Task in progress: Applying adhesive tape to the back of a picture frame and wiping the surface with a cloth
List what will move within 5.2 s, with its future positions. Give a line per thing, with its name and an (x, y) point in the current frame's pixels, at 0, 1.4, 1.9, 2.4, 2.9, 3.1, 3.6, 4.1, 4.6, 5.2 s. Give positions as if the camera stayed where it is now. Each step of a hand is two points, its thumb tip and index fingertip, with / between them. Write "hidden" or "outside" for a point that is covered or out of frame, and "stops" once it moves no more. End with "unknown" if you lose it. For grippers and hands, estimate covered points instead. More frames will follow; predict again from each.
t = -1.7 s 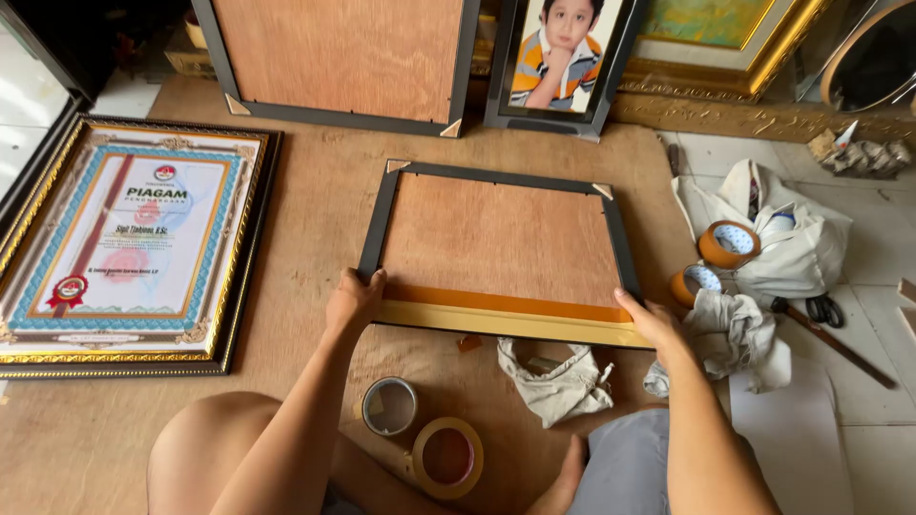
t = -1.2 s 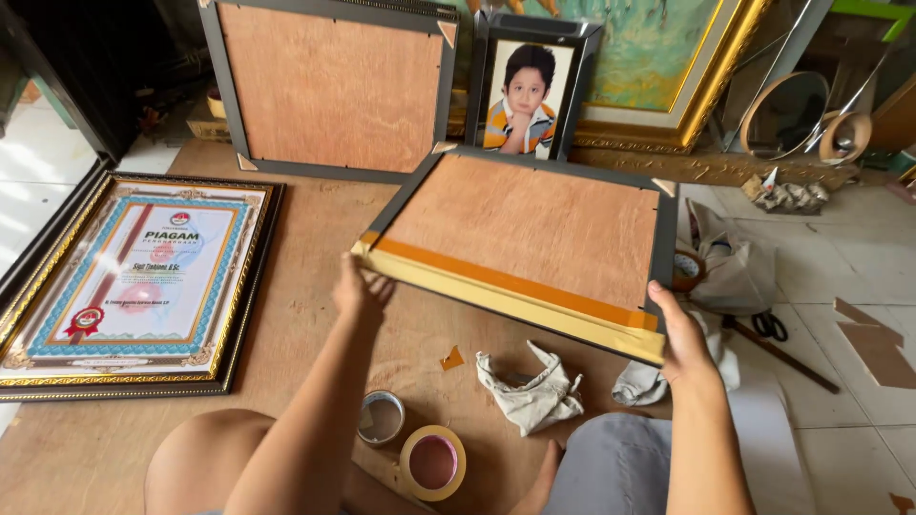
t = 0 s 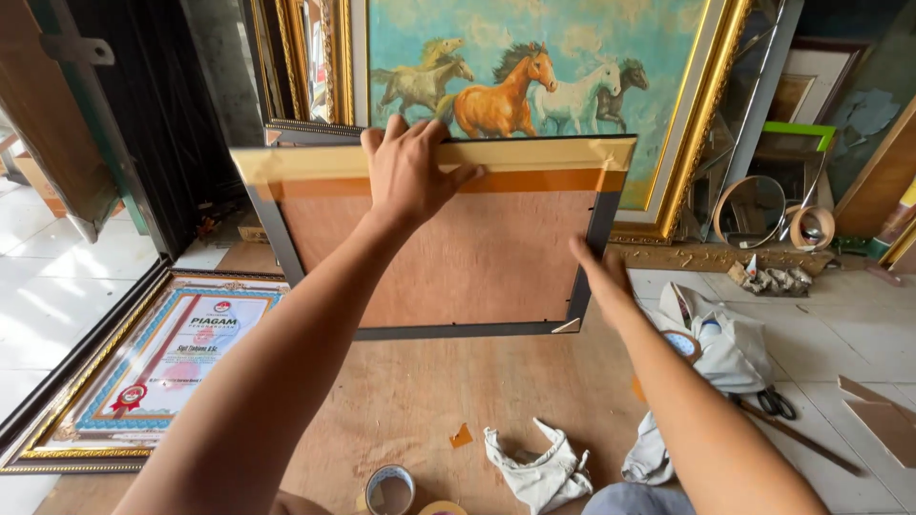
black picture frame with taped plywood back: (444, 240) (454, 339) stops
thin roll of brown packing tape: (389, 491) (389, 491) (389, 491) (420, 440) (438, 436) (442, 421) (436, 417) (430, 423) (427, 419) (429, 410)
left hand: (474, 175)/(444, 147) (374, 357)/(349, 350) (397, 483)/(397, 451) (413, 439)/(416, 438) (435, 419)/(428, 427) (447, 448)/(445, 431) (448, 451)/(440, 442) (438, 457)/(428, 450) (437, 452)/(428, 444) (437, 442)/(429, 434)
right hand: (567, 230)/(579, 260) (553, 348)/(564, 351) (518, 381)/(524, 373) (439, 439)/(439, 417) (440, 470)/(430, 396) (438, 456)/(445, 389) (452, 441)/(446, 399) (450, 446)/(453, 432) (451, 444)/(458, 434) (448, 436)/(460, 428)

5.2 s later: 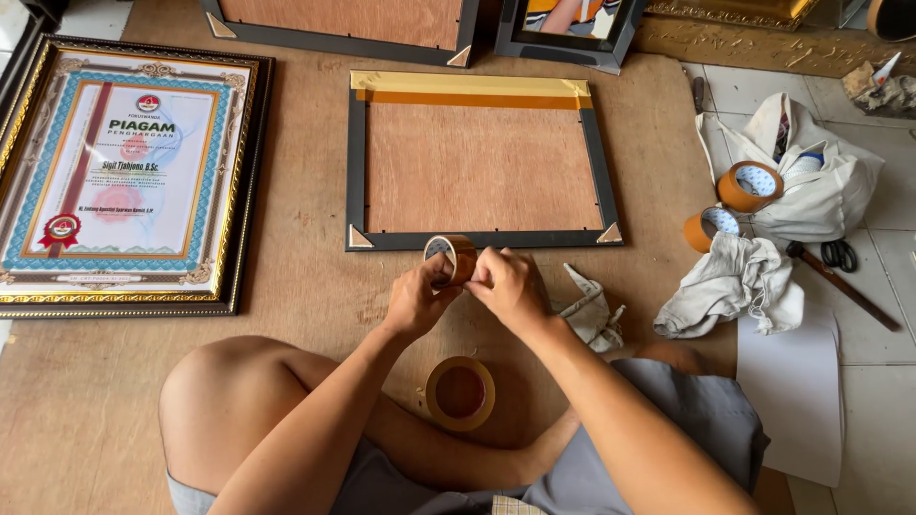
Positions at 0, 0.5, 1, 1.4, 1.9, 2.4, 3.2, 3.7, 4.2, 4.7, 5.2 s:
right hand: (470, 284)/(486, 281) (471, 279)/(470, 235) (472, 283)/(469, 245) (471, 285)/(474, 249) (473, 284)/(484, 250) (472, 283)/(472, 240) (488, 260)/(490, 263) (483, 265)/(480, 248) (477, 266)/(481, 268) (500, 255)/(501, 254) (482, 263)/(483, 262)

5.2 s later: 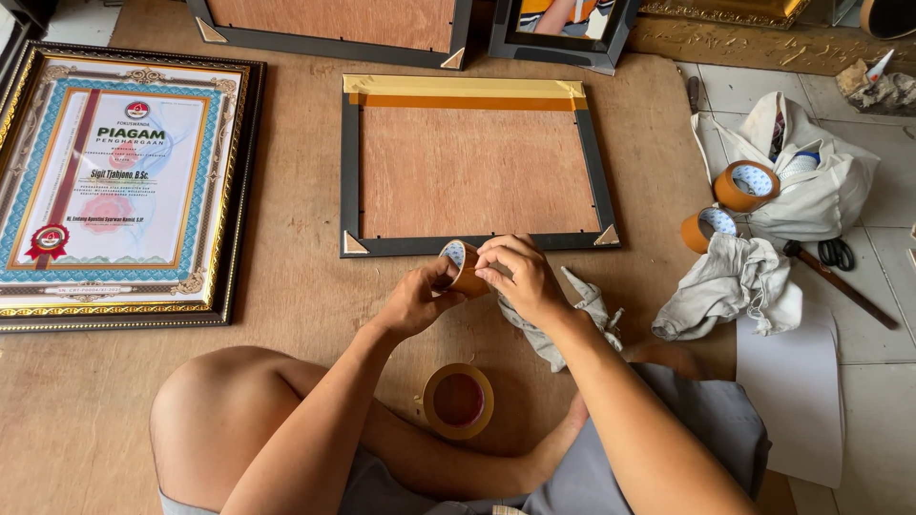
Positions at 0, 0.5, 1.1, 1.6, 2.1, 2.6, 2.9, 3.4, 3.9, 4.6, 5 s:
thin roll of brown packing tape: (464, 269) (463, 263) (409, 211) (430, 212) stops
left hand: (461, 299)/(457, 289) (483, 290)/(451, 263) (413, 228)/(400, 192) (428, 232)/(418, 191) (429, 229)/(419, 195) (430, 232)/(421, 197) (430, 231)/(422, 197) (430, 231)/(423, 195) (432, 231)/(425, 196) (437, 224)/(430, 191) (447, 224)/(442, 192)
right hand: (479, 269)/(481, 268) (493, 246)/(493, 249) (625, 201)/(626, 202) (625, 211)/(629, 212) (614, 217)/(617, 218) (612, 218)/(618, 218) (611, 229)/(633, 215) (616, 211)/(623, 212) (605, 226)/(618, 218) stops

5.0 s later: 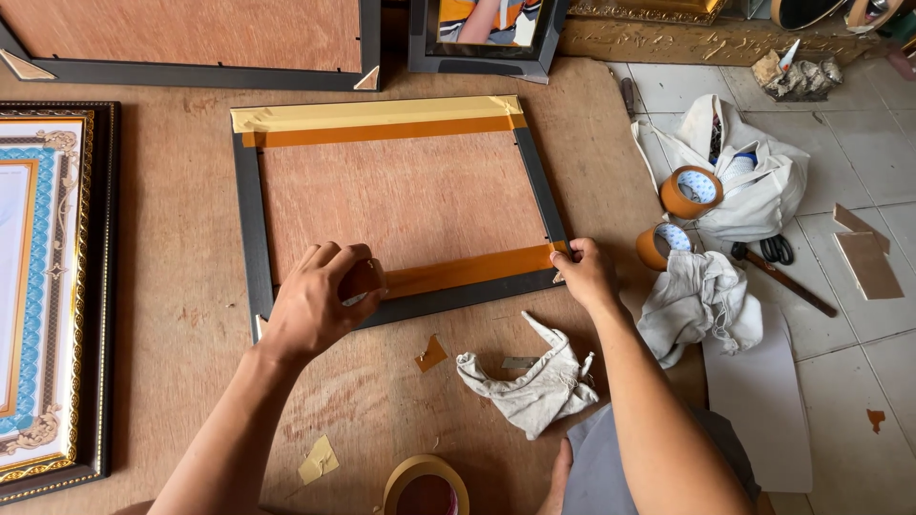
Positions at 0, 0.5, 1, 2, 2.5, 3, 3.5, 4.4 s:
small off-white wiping cloth: (534, 385) (534, 385) (538, 318) (517, 314) (528, 316) (514, 317) (514, 307) (518, 301)
right hand: (553, 256)/(568, 249) (557, 265)/(579, 258) (567, 260)/(573, 237) (512, 292)/(505, 255) (538, 299)/(542, 256) (505, 312)/(503, 267) (496, 313)/(492, 254) (513, 311)/(506, 261)

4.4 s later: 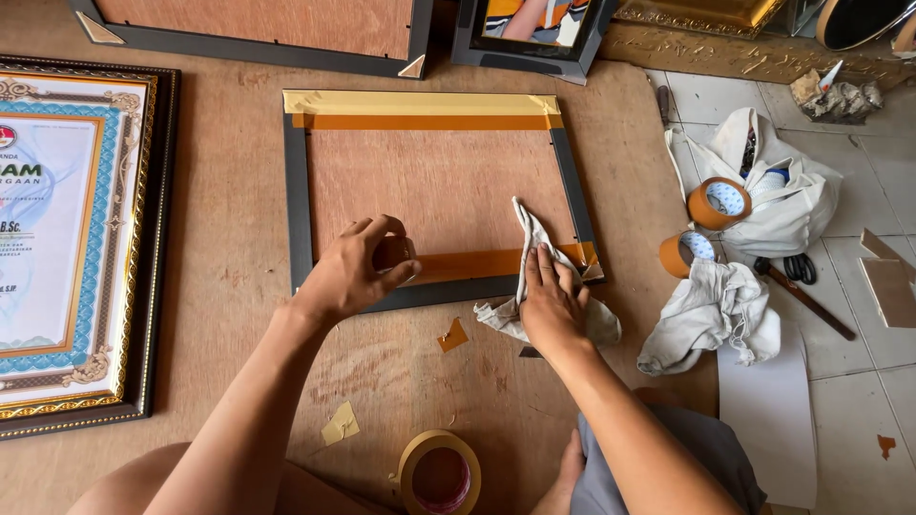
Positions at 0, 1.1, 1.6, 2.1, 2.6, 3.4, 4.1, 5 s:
thin roll of brown packing tape: (392, 257) (405, 259) (409, 260) (414, 266) (411, 265) (294, 273) (244, 293) (263, 286)
small off-white wiping cloth: (541, 293) (543, 293) (543, 293) (529, 296) (565, 288) (488, 284) (484, 281) (390, 272)
left hand: (418, 269)/(407, 240) (435, 266)/(420, 246) (437, 267)/(426, 253) (443, 282)/(430, 256) (440, 282)/(427, 252) (299, 288)/(301, 231) (283, 297)/(265, 261) (285, 287)/(275, 267)
right hand: (536, 303)/(532, 254) (535, 302)/(533, 255) (538, 298)/(531, 256) (487, 308)/(467, 267) (550, 297)/(562, 251) (444, 321)/(419, 265) (444, 321)/(419, 265) (359, 314)/(307, 293)

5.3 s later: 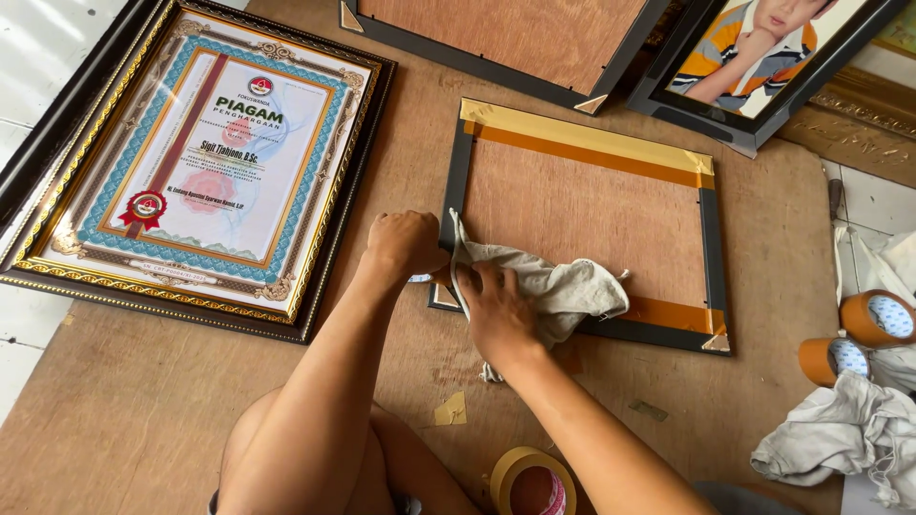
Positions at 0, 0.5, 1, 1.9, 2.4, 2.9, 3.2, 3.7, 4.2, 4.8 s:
small off-white wiping cloth: (541, 290) (541, 291) (542, 292) (522, 293) (522, 290) (665, 333) (649, 324) (544, 287) (552, 291) (601, 305)
left hand: (441, 255)/(430, 249) (452, 256)/(438, 228) (444, 254)/(441, 241) (438, 250)/(434, 243) stops
right hand: (484, 303)/(459, 278) (484, 304)/(458, 288) (483, 311)/(458, 275) (464, 312)/(428, 287) (457, 295)/(434, 278) (613, 362)/(625, 310) (585, 358)/(580, 299) (497, 337)/(482, 290) (504, 323)/(480, 280) (562, 349)/(549, 296)

